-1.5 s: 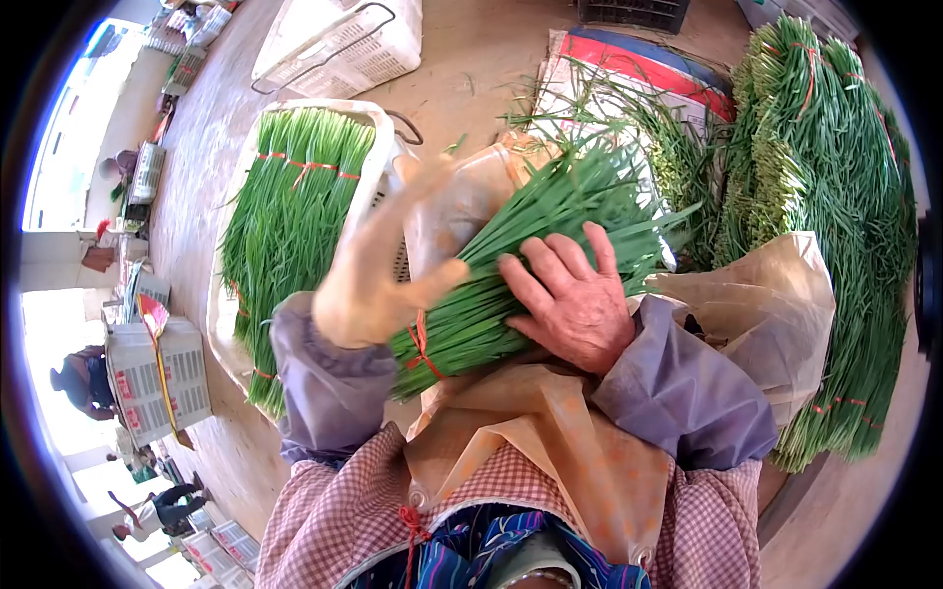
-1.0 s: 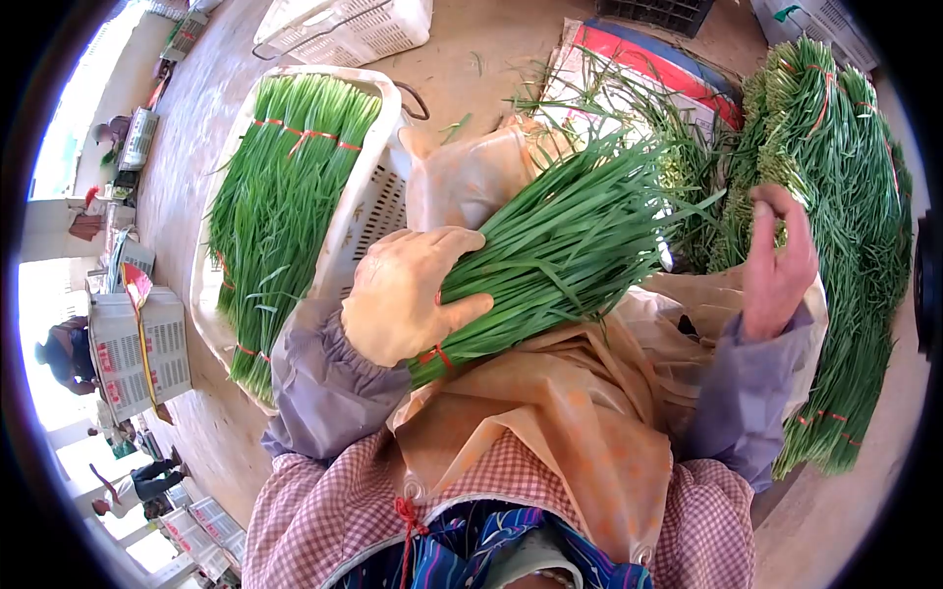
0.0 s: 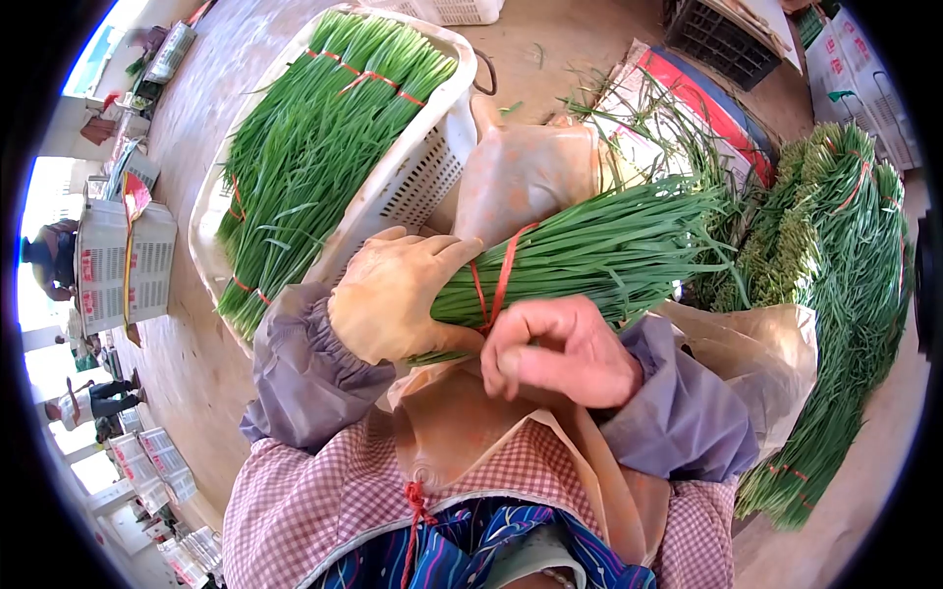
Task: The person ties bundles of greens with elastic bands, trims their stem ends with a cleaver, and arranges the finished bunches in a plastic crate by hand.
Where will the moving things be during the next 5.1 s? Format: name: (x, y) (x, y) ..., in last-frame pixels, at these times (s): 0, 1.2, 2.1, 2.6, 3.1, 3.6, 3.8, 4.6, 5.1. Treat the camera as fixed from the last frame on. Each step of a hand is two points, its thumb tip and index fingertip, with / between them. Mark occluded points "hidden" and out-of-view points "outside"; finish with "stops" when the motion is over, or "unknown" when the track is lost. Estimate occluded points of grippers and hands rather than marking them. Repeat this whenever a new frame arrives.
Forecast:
bundle of green chives with red tie: (560, 272) (548, 288) (547, 287) (555, 284) (535, 281) (540, 254) (576, 224) (657, 183) (654, 182)
left hand: (469, 343)/(472, 243) (475, 351)/(478, 255) (474, 339)/(479, 251) (473, 333)/(478, 242) (479, 332)/(483, 237) (468, 302)/(464, 240) (555, 309)/(553, 208) (657, 225)/(669, 152) (654, 243)/(668, 169)
right hand: (508, 361)/(504, 377) (559, 220)/(553, 220) (640, 190)/(626, 177) (597, 347)/(596, 341) (560, 329)/(530, 280) (589, 301)/(588, 243) (608, 276)/(614, 225) (730, 205)/(744, 186) (696, 198)/(724, 171)

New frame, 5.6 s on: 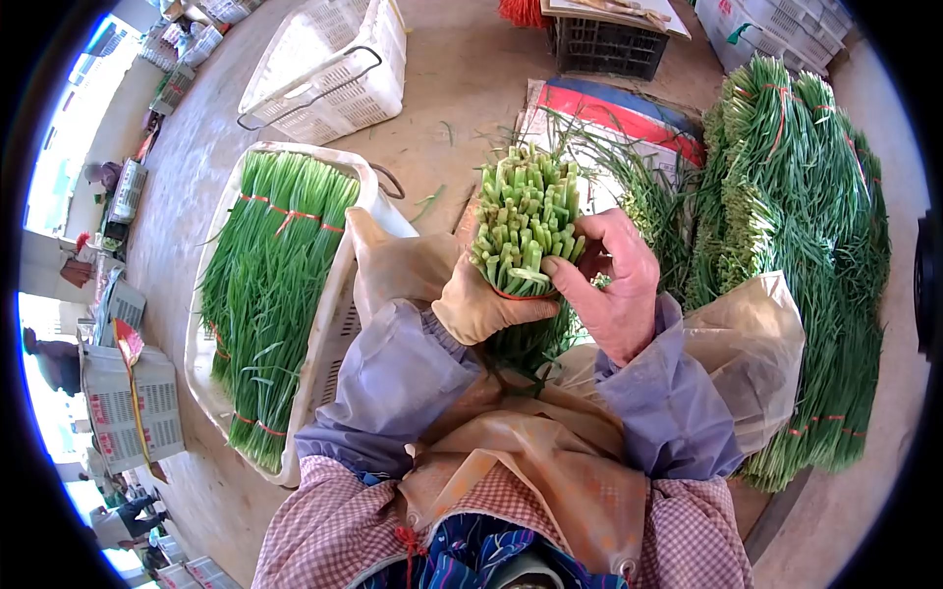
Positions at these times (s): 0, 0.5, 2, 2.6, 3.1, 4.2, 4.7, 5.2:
bundle of green chives with red tie: (528, 258) (536, 266) (533, 298) (475, 292) (391, 309) (529, 207) (500, 235) (497, 240)
metal cleaver: (585, 239) (585, 239) (585, 239) (585, 239) (585, 239) (585, 239) (610, 229) (589, 222)
left hand: (559, 311)/(548, 228) (562, 318)/(555, 244) (535, 295)/(554, 225) (442, 285)/(483, 222) (359, 280)/(373, 245) (553, 221)/(527, 143) (543, 259)/(523, 204) (550, 250)/(532, 201)
right hand: (551, 265)/(572, 237) (555, 259)/(575, 226) (532, 151)/(541, 166) (526, 291)/(509, 257) (417, 295)/(400, 275) (503, 256)/(515, 227) (623, 293)/(630, 269) (600, 271)/(602, 266)

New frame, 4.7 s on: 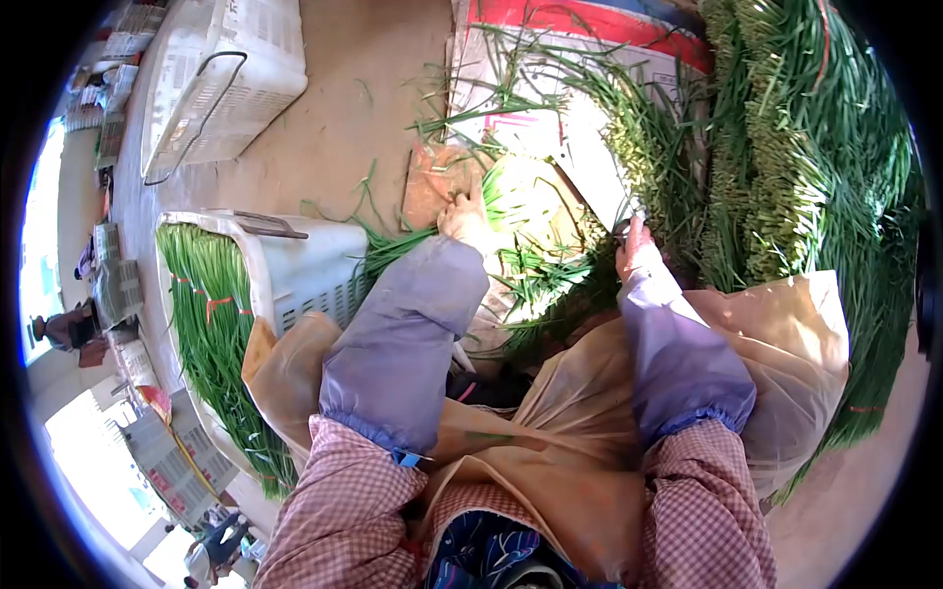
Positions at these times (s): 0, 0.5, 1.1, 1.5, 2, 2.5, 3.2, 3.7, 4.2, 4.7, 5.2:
bundle of green chives with red tie: (449, 224) (448, 231) (445, 234) (445, 231) (448, 228) (448, 225) (470, 223) (513, 217) (511, 470) (534, 480) (548, 486)
metal cleaver: (597, 177) (561, 185) (566, 179) (531, 187) (528, 175) (524, 169) (566, 164) (623, 198) stops
left hand: (511, 242)/(471, 172) (518, 228)/(483, 164) (523, 230)/(483, 166) (523, 226)/(482, 174) (508, 216)/(492, 190) (515, 204)/(504, 192) (513, 233)/(479, 183) (539, 275)/(481, 159) (494, 538)/(537, 399) (500, 518)/(562, 430) (509, 525)/(570, 430)
right hand: (623, 251)/(630, 220) (590, 242)/(591, 232) (589, 239)/(595, 237) (566, 244)/(575, 245) (563, 225)/(570, 221) (552, 214)/(561, 209) (575, 211)/(584, 214) (525, 276)/(569, 165) (599, 552)/(618, 460) (838, 336)/(840, 308) (542, 540)/(559, 542)

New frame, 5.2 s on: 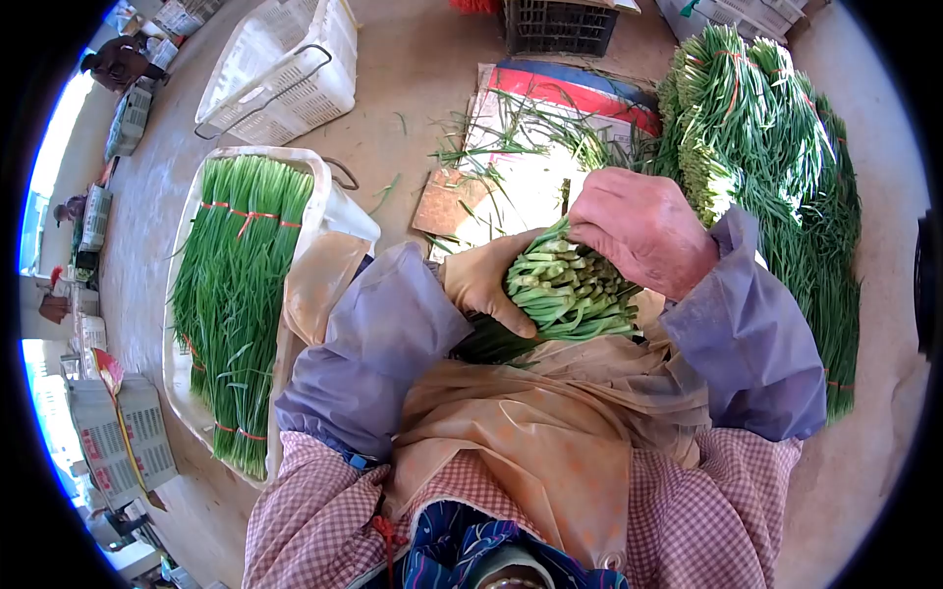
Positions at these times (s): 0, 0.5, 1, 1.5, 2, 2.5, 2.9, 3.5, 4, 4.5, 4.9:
bundle of green chives with red tie: (557, 297) (562, 295) (557, 280) (441, 202) (456, 192) (387, 154) (147, 231) (219, 371) (221, 348) (227, 312) (227, 312)
left hand: (526, 346)/(567, 253) (531, 345)/(576, 260) (535, 320)/(575, 232) (342, 179)/(407, 119) (401, 204)/(433, 133) (257, 290)/(199, 242) (209, 395)/(213, 396) (218, 397)/(213, 404) (205, 401)/(201, 401) (206, 361)/(184, 350) (219, 298)/(200, 285)
right hand: (571, 241)/(582, 222) (607, 238)/(608, 218) (741, 145)/(728, 124) (590, 335)/(578, 296) (446, 282)/(510, 125) (377, 218)/(355, 145) (141, 242)/(107, 238) (204, 389)/(202, 395) (214, 338)/(185, 335) (363, 164)/(356, 149) (469, 286)/(463, 264)

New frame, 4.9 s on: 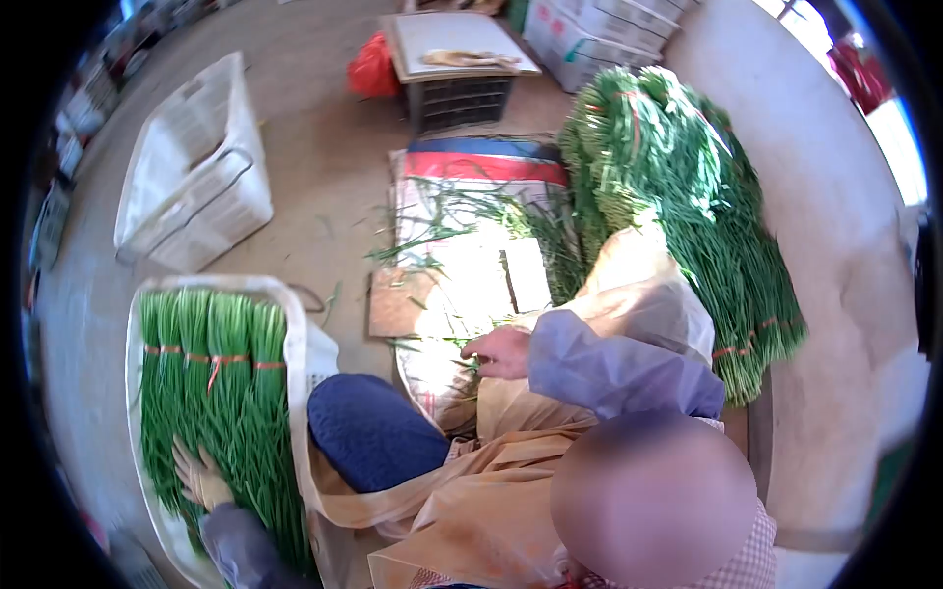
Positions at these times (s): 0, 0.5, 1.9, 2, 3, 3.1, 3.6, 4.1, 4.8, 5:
bundle of green chives with long red tie: hidden hidden (765, 209) (763, 199) (390, 430) (397, 435) (435, 405) (418, 388) (289, 472) (366, 447)
left hand: (199, 447)/(172, 436) (251, 356)/(221, 325) (639, 228)/(619, 210) (673, 171)/(643, 162) (385, 505)/(332, 444) (328, 520)/(309, 489) (461, 425)/(392, 345) (393, 376)/(370, 359) (212, 519)/(215, 488) (308, 470)/(319, 443)
right hand: (479, 374)/(463, 355) (717, 282)/(704, 274) (793, 209)/(789, 193) (794, 217)/(790, 192) (458, 406)/(434, 365) (462, 413)/(438, 396) (477, 391)/(457, 388) (526, 302)/(517, 300) (460, 311)/(452, 318) (604, 219)/(595, 226)

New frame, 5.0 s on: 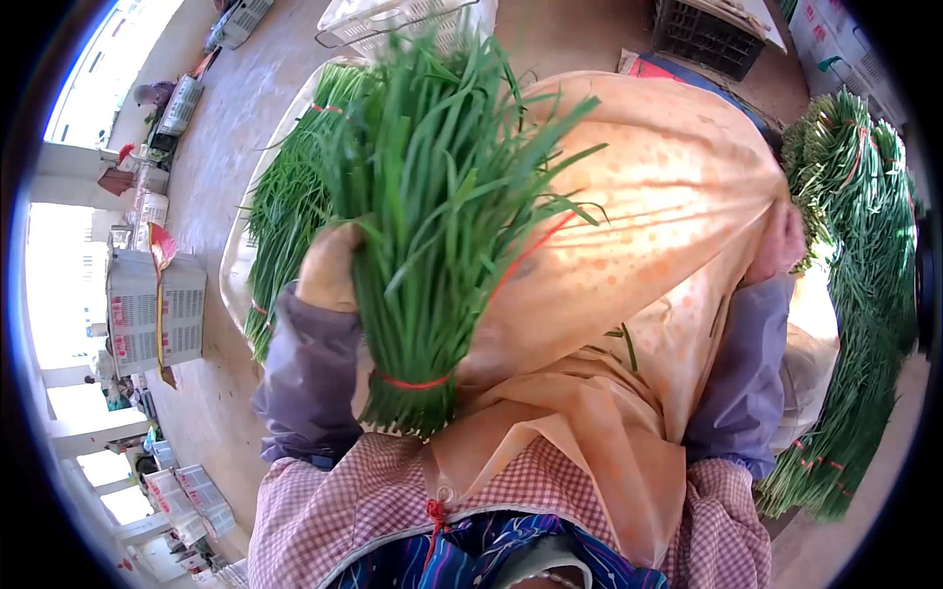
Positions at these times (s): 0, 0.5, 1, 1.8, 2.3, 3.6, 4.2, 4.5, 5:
bundle of green chives with long red tie: (427, 236) (523, 228) (533, 255) (539, 231) (556, 223) (522, 255) (510, 252) (511, 252) (570, 288)
left hand: (364, 222)/(390, 208) (492, 226)/(477, 178) (514, 234)/(512, 188) (524, 248)/(510, 208) (530, 250)/(500, 181) (493, 243)/(484, 186) (478, 232)/(475, 194) (462, 220)/(467, 194) (475, 377)/(459, 255)
right hand: (780, 200)/(769, 202) (595, 318)/(591, 295) (612, 286)/(622, 257) (554, 180)/(569, 182) (512, 249)/(494, 226) (587, 323)/(601, 283) (548, 324)/(559, 270) (551, 325)/(563, 261) (561, 331)/(549, 294)

